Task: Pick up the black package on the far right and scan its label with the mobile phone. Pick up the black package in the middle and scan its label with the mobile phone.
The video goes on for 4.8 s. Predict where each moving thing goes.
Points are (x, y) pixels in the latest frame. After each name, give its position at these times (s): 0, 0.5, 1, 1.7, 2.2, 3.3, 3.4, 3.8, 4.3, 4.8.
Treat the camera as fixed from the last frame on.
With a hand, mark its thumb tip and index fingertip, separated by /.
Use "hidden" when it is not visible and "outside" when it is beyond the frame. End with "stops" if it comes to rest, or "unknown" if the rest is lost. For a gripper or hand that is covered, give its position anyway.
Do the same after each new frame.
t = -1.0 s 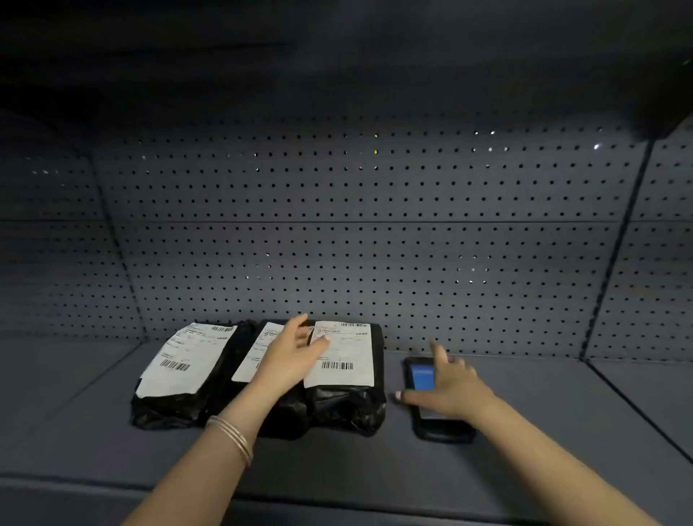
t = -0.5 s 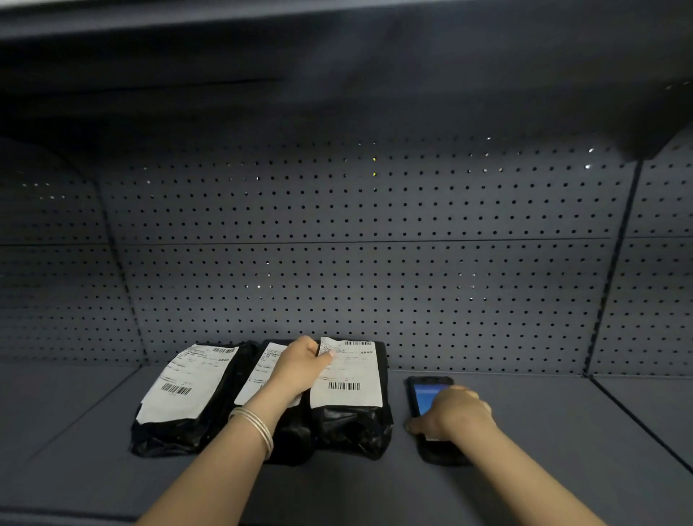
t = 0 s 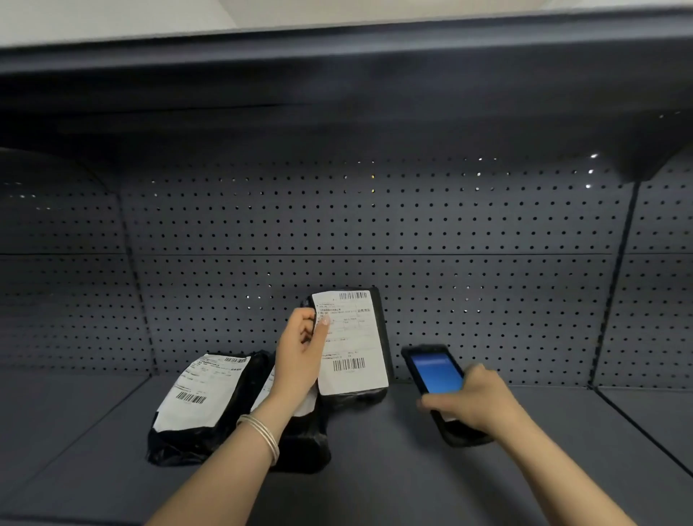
black package with white label: (350, 347) (331, 322) (330, 323) (363, 357) (371, 400) (358, 414) stops
boxy black package with white label: (295, 418) (295, 418) (295, 418) (295, 418) (295, 418) (267, 406) (254, 392) (224, 331) (220, 329) (228, 334)
black mobile phone: (445, 394) (428, 358) (436, 360) (422, 342) (426, 351) (309, 351) (301, 347) (261, 333) (275, 346) (286, 352)
left hand: (326, 319)/(325, 322) (312, 298)/(310, 301) (311, 298)/(310, 303) (340, 316)/(336, 324) (350, 352)/(338, 353) (276, 356)/(254, 371) (268, 346)/(247, 364) (236, 307)/(233, 326) (224, 311)/(223, 330) (230, 315)/(229, 336)
right hand: (420, 406)/(458, 396) (387, 380)/(433, 368) (389, 368)/(467, 367) (390, 357)/(433, 334) (405, 366)/(439, 345) (290, 368)/(335, 343) (280, 366)/(331, 342) (250, 339)/(291, 339) (248, 353)/(312, 343) (255, 360)/(321, 345)

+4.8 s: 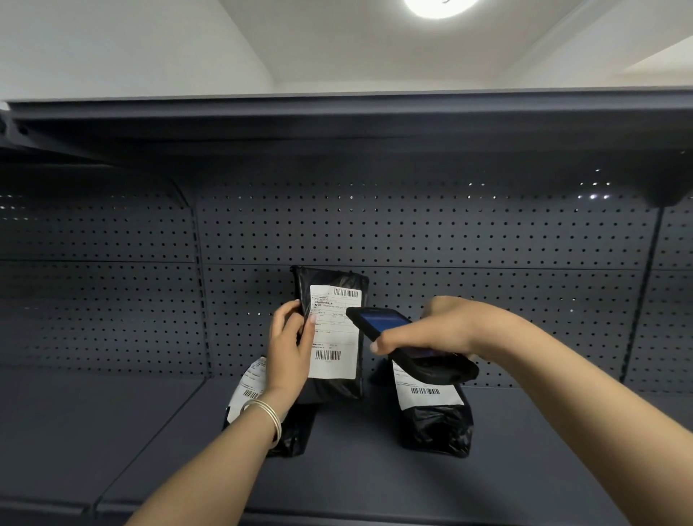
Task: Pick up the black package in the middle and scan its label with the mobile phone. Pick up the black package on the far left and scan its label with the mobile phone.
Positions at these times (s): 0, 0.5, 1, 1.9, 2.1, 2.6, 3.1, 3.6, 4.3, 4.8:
boxy black package with white label: (332, 333) (358, 384) (363, 406) stops
black package with white label: (263, 408) (263, 408) (263, 408) (270, 392) (261, 363) (269, 356) (280, 360) (280, 379) (286, 396) (287, 397)
black mobile phone: (412, 344) (417, 342) (411, 348) (314, 357) (309, 349) (335, 350) (359, 359) (363, 362) (360, 374) (409, 362)
left hand: (311, 318)/(310, 337) (333, 348)/(323, 367) (343, 357)/(332, 360) (253, 353)/(248, 369) (247, 331)/(246, 344) (252, 335)/(254, 343) (260, 338)/(262, 346) (263, 343)/(261, 357) (275, 367)/(270, 366) (279, 337)/(274, 327)
right hand: (374, 353)/(426, 341) (386, 349)/(428, 350) (381, 351)/(417, 354) (288, 364)/(322, 362) (282, 354)/(320, 352) (299, 356)/(346, 351) (323, 362)/(369, 358) (329, 370)/(374, 363) (328, 374)/(368, 373) (384, 364)/(424, 369)

